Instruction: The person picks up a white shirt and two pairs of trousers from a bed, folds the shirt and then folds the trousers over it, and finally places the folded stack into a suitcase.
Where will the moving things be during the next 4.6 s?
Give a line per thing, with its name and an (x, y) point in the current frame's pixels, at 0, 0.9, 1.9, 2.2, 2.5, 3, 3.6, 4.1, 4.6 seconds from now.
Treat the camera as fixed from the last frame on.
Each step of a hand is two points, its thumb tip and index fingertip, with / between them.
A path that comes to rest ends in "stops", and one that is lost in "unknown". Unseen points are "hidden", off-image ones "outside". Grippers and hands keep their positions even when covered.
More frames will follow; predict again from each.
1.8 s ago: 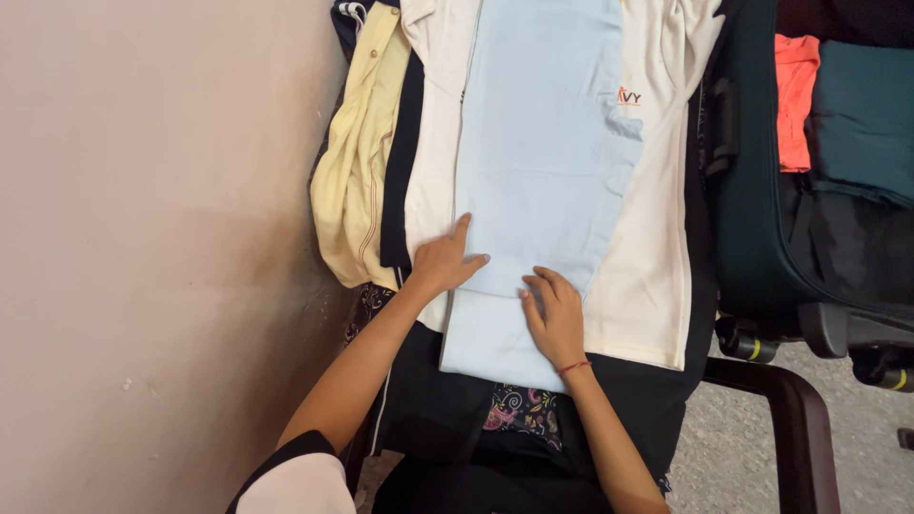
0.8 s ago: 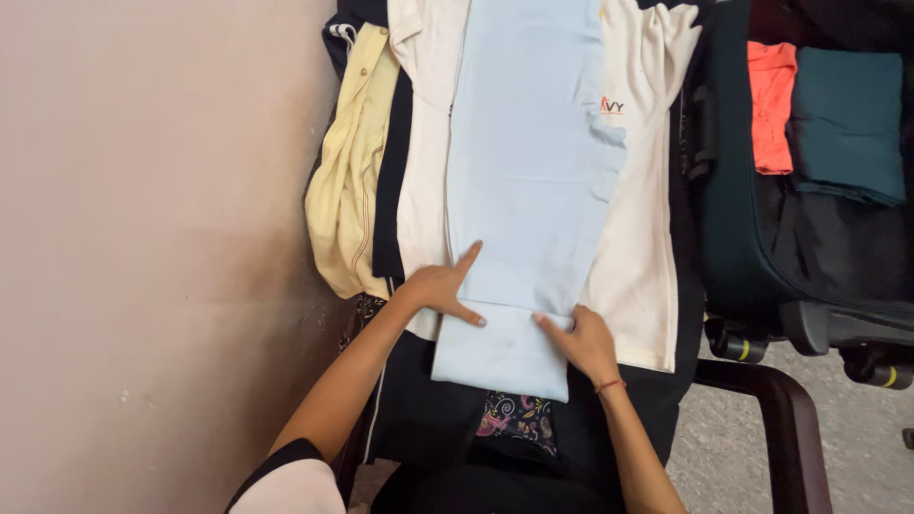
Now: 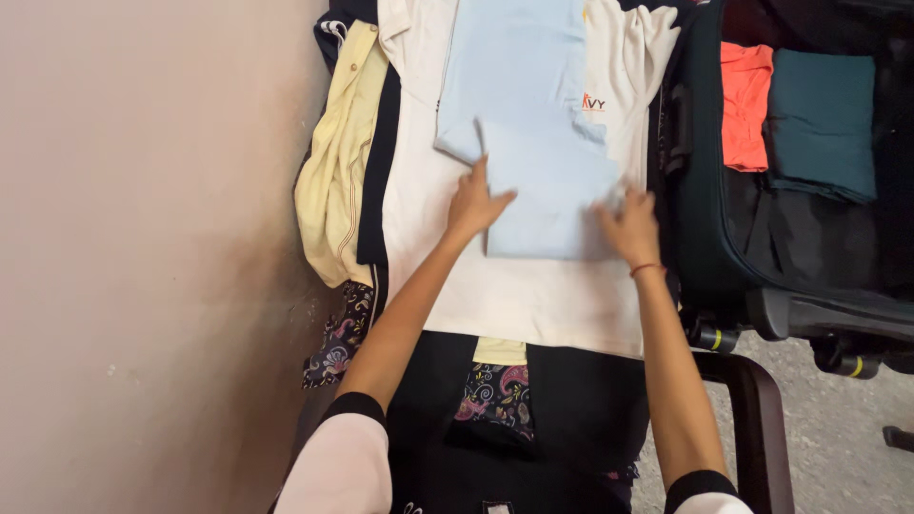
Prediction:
light blue trousers: (531, 136) (513, 151) (525, 158) (522, 160) (520, 162) (518, 166) (520, 160) (522, 168) (523, 174)
left hand: (514, 196)/(483, 153) (535, 196)/(524, 198) (509, 309)/(514, 287) (513, 344)/(514, 330) (549, 326)/(546, 293) (542, 322)/(537, 284) (539, 322)/(517, 295) (532, 363)/(527, 347) (482, 201)/(466, 181)
right hand: (592, 203)/(621, 174) (551, 192)/(556, 206) (534, 307)/(544, 308) (554, 320)/(556, 322) (573, 300)/(591, 274) (559, 309)/(572, 286) (566, 313)/(573, 307) (598, 343)/(590, 336) (562, 305)/(568, 291)

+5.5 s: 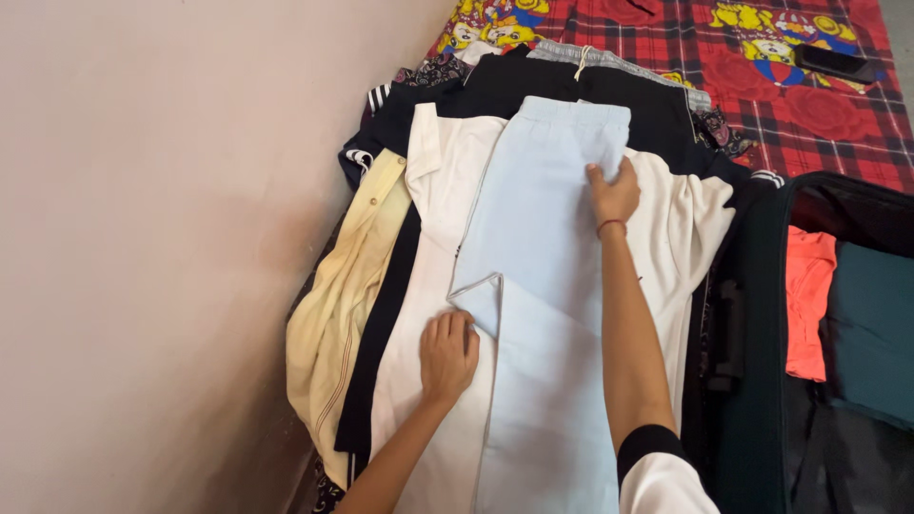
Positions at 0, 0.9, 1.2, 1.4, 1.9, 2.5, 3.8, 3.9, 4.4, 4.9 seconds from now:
light blue trousers: (543, 300) (549, 415) (549, 423) (537, 417) (540, 427) (581, 284) (591, 376) (591, 376) (591, 407) (605, 429)
left hand: (471, 330)/(469, 323) (486, 396)/(487, 373) (430, 492)/(467, 447) (430, 440)/(462, 427) (514, 496)/(518, 479) (585, 244)/(535, 173) (524, 511)/(502, 477) outside/(511, 484) outside outside
right hand: (589, 167)/(612, 164) (637, 492)/(602, 456) outside/(582, 494) (590, 511)/(566, 491) (544, 468)/(537, 440) (602, 70)/(650, 30) outside/(640, 501) outside/(657, 504) outside outside

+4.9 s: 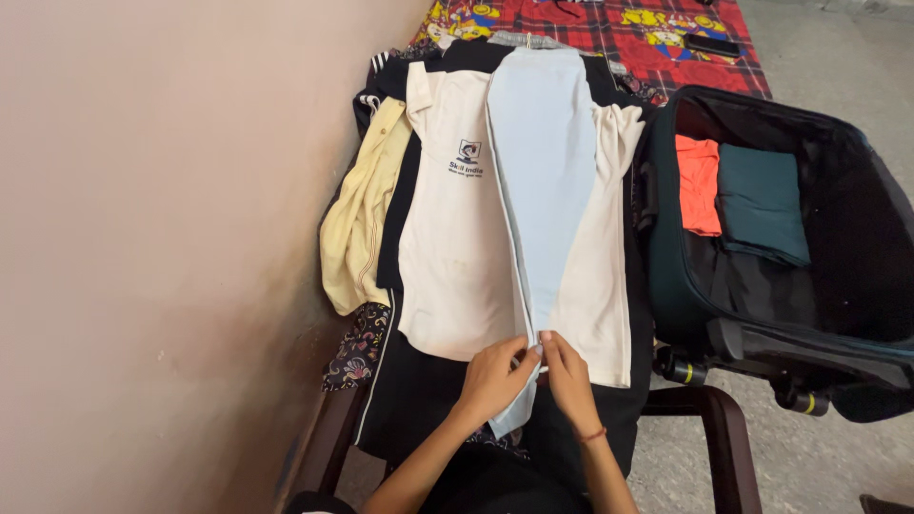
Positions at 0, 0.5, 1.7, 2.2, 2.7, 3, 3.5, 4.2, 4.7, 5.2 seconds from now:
light blue trousers: (543, 221) (545, 237) (524, 241) (517, 234) (532, 233) (524, 229) (517, 253) (516, 282) (511, 294) (510, 292)
left hand: (541, 349)/(533, 356) (521, 368)/(498, 376) (480, 219)/(462, 207) (468, 210)/(460, 212) (466, 211)/(457, 214) (461, 210)/(454, 218) (347, 238)/(354, 240) (486, 216)/(485, 196) (517, 193)/(493, 168) (486, 210)/(471, 197)
right hand: (546, 336)/(534, 337) (592, 339)/(570, 336) (567, 234)/(570, 225) (516, 140)/(542, 117) (660, 128)/(664, 115) (615, 156)/(628, 136) (633, 280)/(641, 266) (543, 256)/(554, 243) (543, 259)/(546, 252) (550, 256)/(550, 255)

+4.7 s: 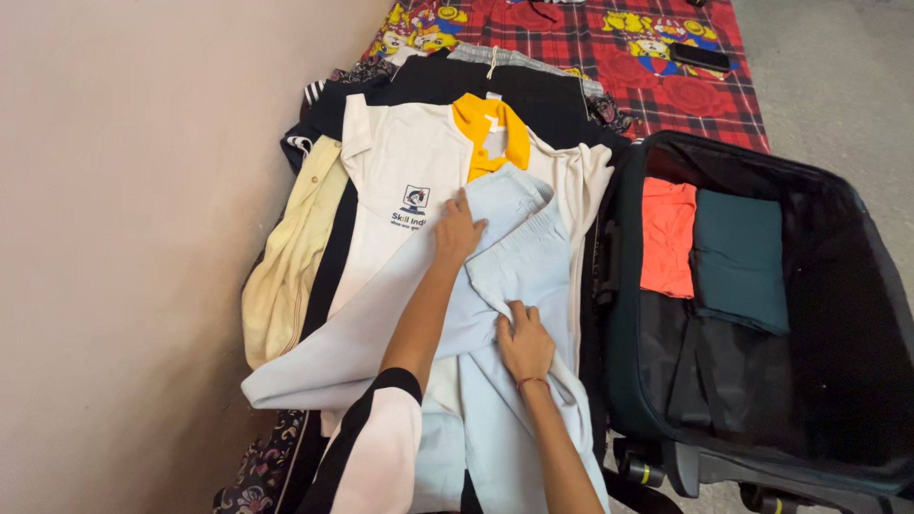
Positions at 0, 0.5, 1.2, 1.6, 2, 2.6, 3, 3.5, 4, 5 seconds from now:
light blue trousers: (471, 343) (470, 343) (456, 383) (453, 383) (445, 377) (441, 387) (440, 374) (443, 359) (442, 360) (441, 378)
left hand: (484, 224)/(457, 194) (448, 243)/(432, 227) (311, 341)/(306, 324) (404, 259)/(387, 233) (392, 256)/(391, 242) (384, 351)/(389, 332) (411, 294)/(417, 280) (409, 307)/(417, 297) (408, 306)/(417, 298) (402, 299)/(412, 292)
right hand: (503, 317)/(508, 307) (511, 315)/(513, 311) (571, 327)/(577, 329) (552, 332)/(558, 330) (574, 312)/(572, 313) (574, 380)/(573, 374) (530, 284)/(530, 276) (465, 174)/(481, 180) (484, 175)/(489, 177) (477, 332)/(471, 319)

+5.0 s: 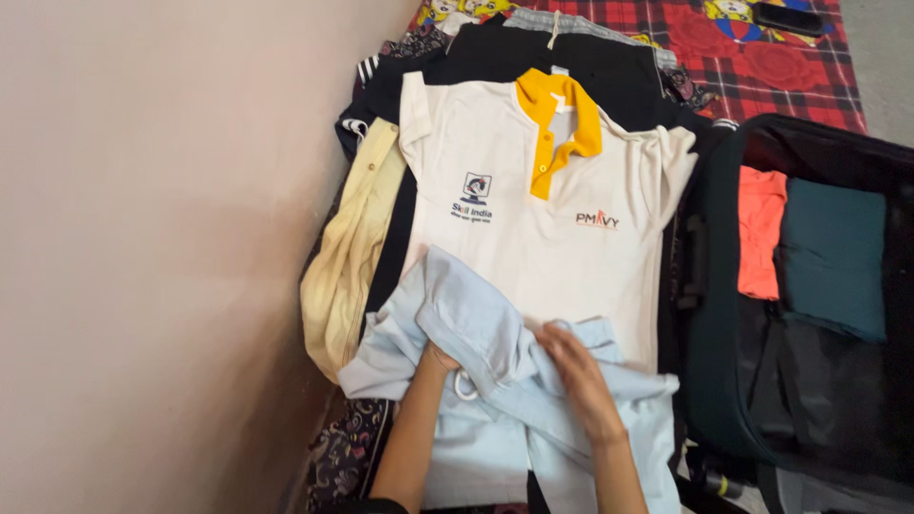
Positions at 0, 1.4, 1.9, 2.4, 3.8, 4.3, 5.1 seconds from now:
light blue trousers: (514, 393) (520, 431) (526, 447) (528, 434) (554, 253) (554, 253) (548, 260)
left hand: (469, 303)/(476, 293) (435, 401)/(456, 391) (393, 381)/(409, 369) (422, 215)/(415, 204) (479, 312)/(463, 281) (470, 373)/(453, 341) (444, 386)/(442, 386)
right hand: (556, 349)/(545, 330) (654, 455)/(633, 436) (719, 468)/(711, 459) (690, 356)/(700, 334) (596, 290)/(589, 272) (513, 397)/(519, 365) (510, 393)/(524, 363)

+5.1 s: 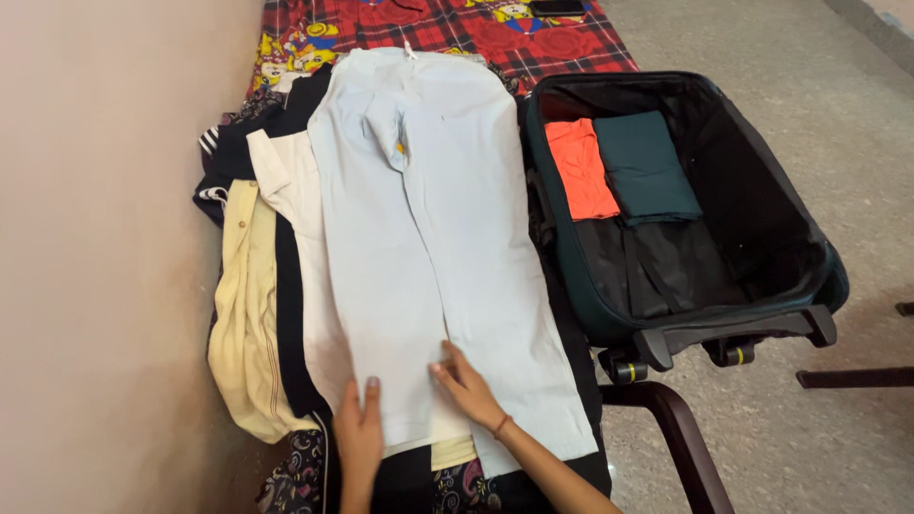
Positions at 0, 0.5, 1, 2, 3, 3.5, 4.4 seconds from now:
left hand: (373, 385)/(376, 389) (282, 416)/(269, 397) (358, 447)/(326, 407) (473, 455)/(482, 408) (456, 273)/(445, 240) (455, 270)/(444, 240) (467, 313)/(444, 281)
right hand: (433, 367)/(443, 343) (407, 386)/(425, 340) (480, 451)/(477, 418) (538, 440)/(561, 394) (460, 262)/(466, 235) (459, 266)/(462, 240) (474, 351)/(471, 318)

